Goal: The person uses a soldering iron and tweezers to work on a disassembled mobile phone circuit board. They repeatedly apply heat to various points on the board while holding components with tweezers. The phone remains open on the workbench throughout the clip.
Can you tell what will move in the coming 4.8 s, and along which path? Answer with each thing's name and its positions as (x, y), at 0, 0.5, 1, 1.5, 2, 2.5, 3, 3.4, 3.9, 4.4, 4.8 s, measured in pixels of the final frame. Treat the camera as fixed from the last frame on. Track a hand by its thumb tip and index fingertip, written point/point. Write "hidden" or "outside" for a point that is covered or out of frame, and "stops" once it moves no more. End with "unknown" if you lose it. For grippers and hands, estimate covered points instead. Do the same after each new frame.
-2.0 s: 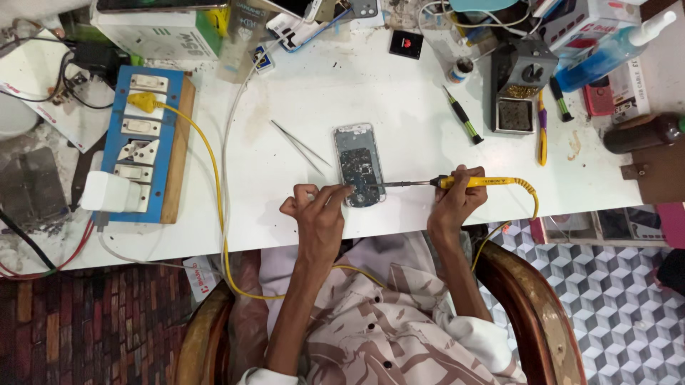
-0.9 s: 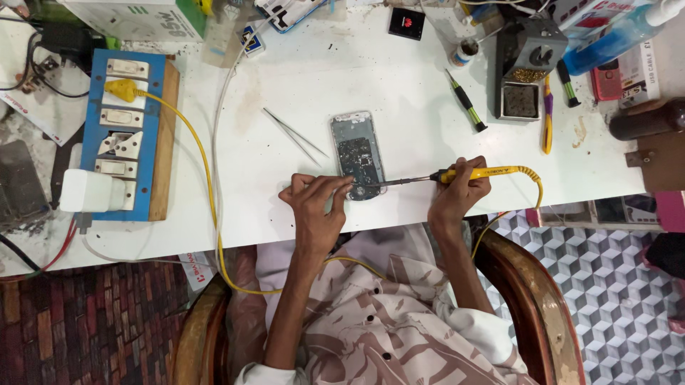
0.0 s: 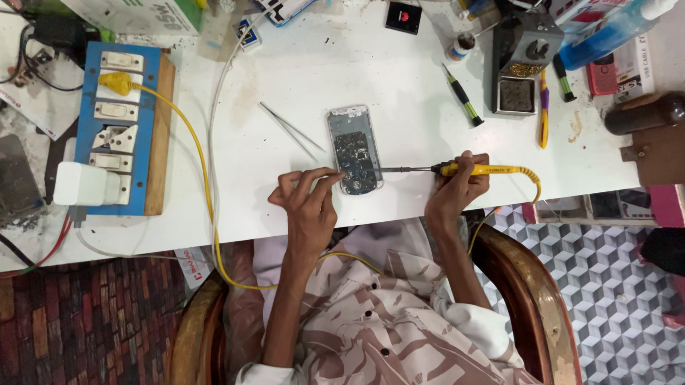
yellow soldering iron: (448, 169) (444, 169) (437, 168) (438, 167) (438, 168) stops
metal tweezers: (291, 129) (291, 129) (291, 134) (280, 165) (307, 219) (305, 219) (303, 219) (301, 219) (306, 162) (314, 158) (319, 160)
left hand: (326, 193)/(342, 176) (292, 193)/(310, 163) (278, 142)/(287, 123) (294, 175)/(282, 147) (307, 238)/(303, 204) (348, 283)/(363, 262) (313, 276)/(304, 251) (297, 217)/(283, 203) (303, 157)/(314, 138) (308, 152)/(320, 142) (313, 153)/(326, 143)
right hand: (469, 151)/(462, 168) (466, 153)/(457, 167) (458, 152)/(453, 167) (457, 152)/(451, 167) (456, 153)/(448, 168) stops

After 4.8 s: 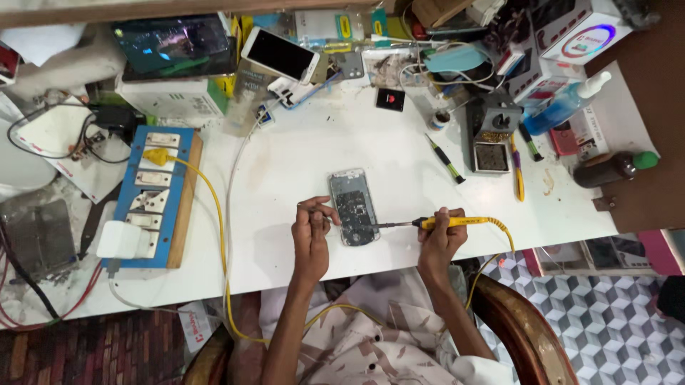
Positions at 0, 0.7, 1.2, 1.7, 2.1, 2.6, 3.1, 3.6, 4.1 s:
left hand: (317, 209)/(328, 201) (316, 213)/(328, 205) (319, 211)/(328, 216) (310, 208)/(320, 212) (307, 208)/(317, 210) (313, 208)/(322, 213) (314, 206)/(323, 212) stops

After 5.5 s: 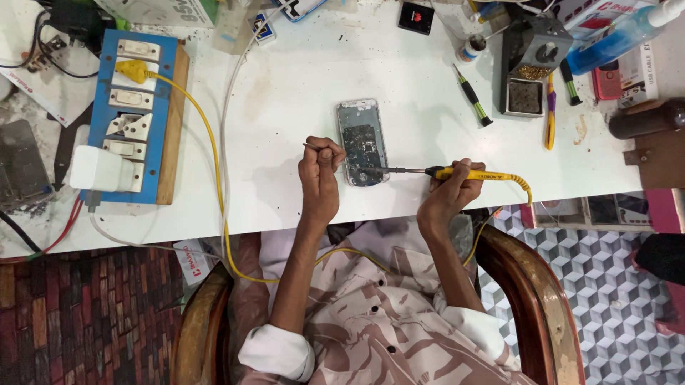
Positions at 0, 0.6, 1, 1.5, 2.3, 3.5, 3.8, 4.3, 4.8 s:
yellow soldering iron: (443, 173) (443, 173) (443, 171) (442, 172) (446, 172) (449, 158) (450, 154) (452, 158) (452, 172)
right hand: (468, 159)/(457, 170) (469, 160)/(459, 169) (469, 159)/(458, 167) (468, 160)/(457, 170) (470, 158)/(459, 170) (470, 142)/(461, 154) (471, 135)/(462, 150) (478, 140)/(463, 156) (481, 157)/(471, 165)

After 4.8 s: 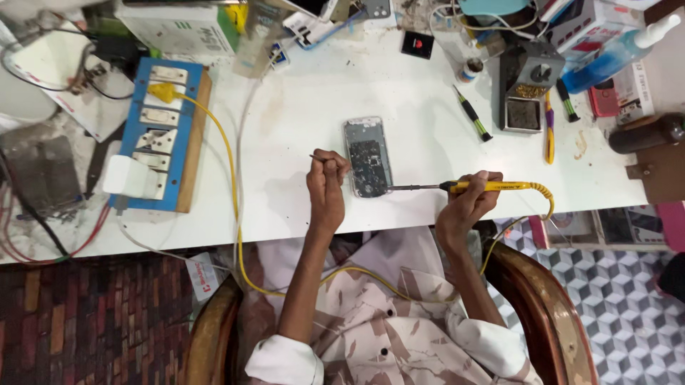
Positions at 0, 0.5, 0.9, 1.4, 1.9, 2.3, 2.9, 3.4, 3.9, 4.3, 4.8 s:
yellow soldering iron: (457, 187) (440, 187) (408, 238) (396, 251) (456, 210) (475, 182) (481, 178) (465, 181) (446, 186) (444, 188) (439, 190)
metal tweezers: (332, 163) (332, 163) (335, 163) (336, 163) (334, 162) (333, 163) (334, 164) (318, 166) (326, 152) (324, 157) (331, 160)
left hand: (329, 159)/(338, 168) (330, 159)/(338, 169) (333, 157)/(340, 169) (336, 158)/(342, 170) (333, 158)/(342, 167) (331, 158)/(341, 166) (333, 157)/(343, 166) (304, 155)/(320, 159) (317, 143)/(331, 149) (315, 147)/(328, 154) (323, 152)/(333, 160)
right hand: (485, 173)/(475, 180) (455, 169)/(457, 180) (405, 240)/(423, 247) (387, 259)/(406, 261) (466, 213)/(475, 208) (491, 178)/(489, 180) (503, 173)/(485, 177) (491, 166)/(469, 177) (467, 171)/(455, 182) (460, 172)/(452, 186) (456, 175)/(448, 190)

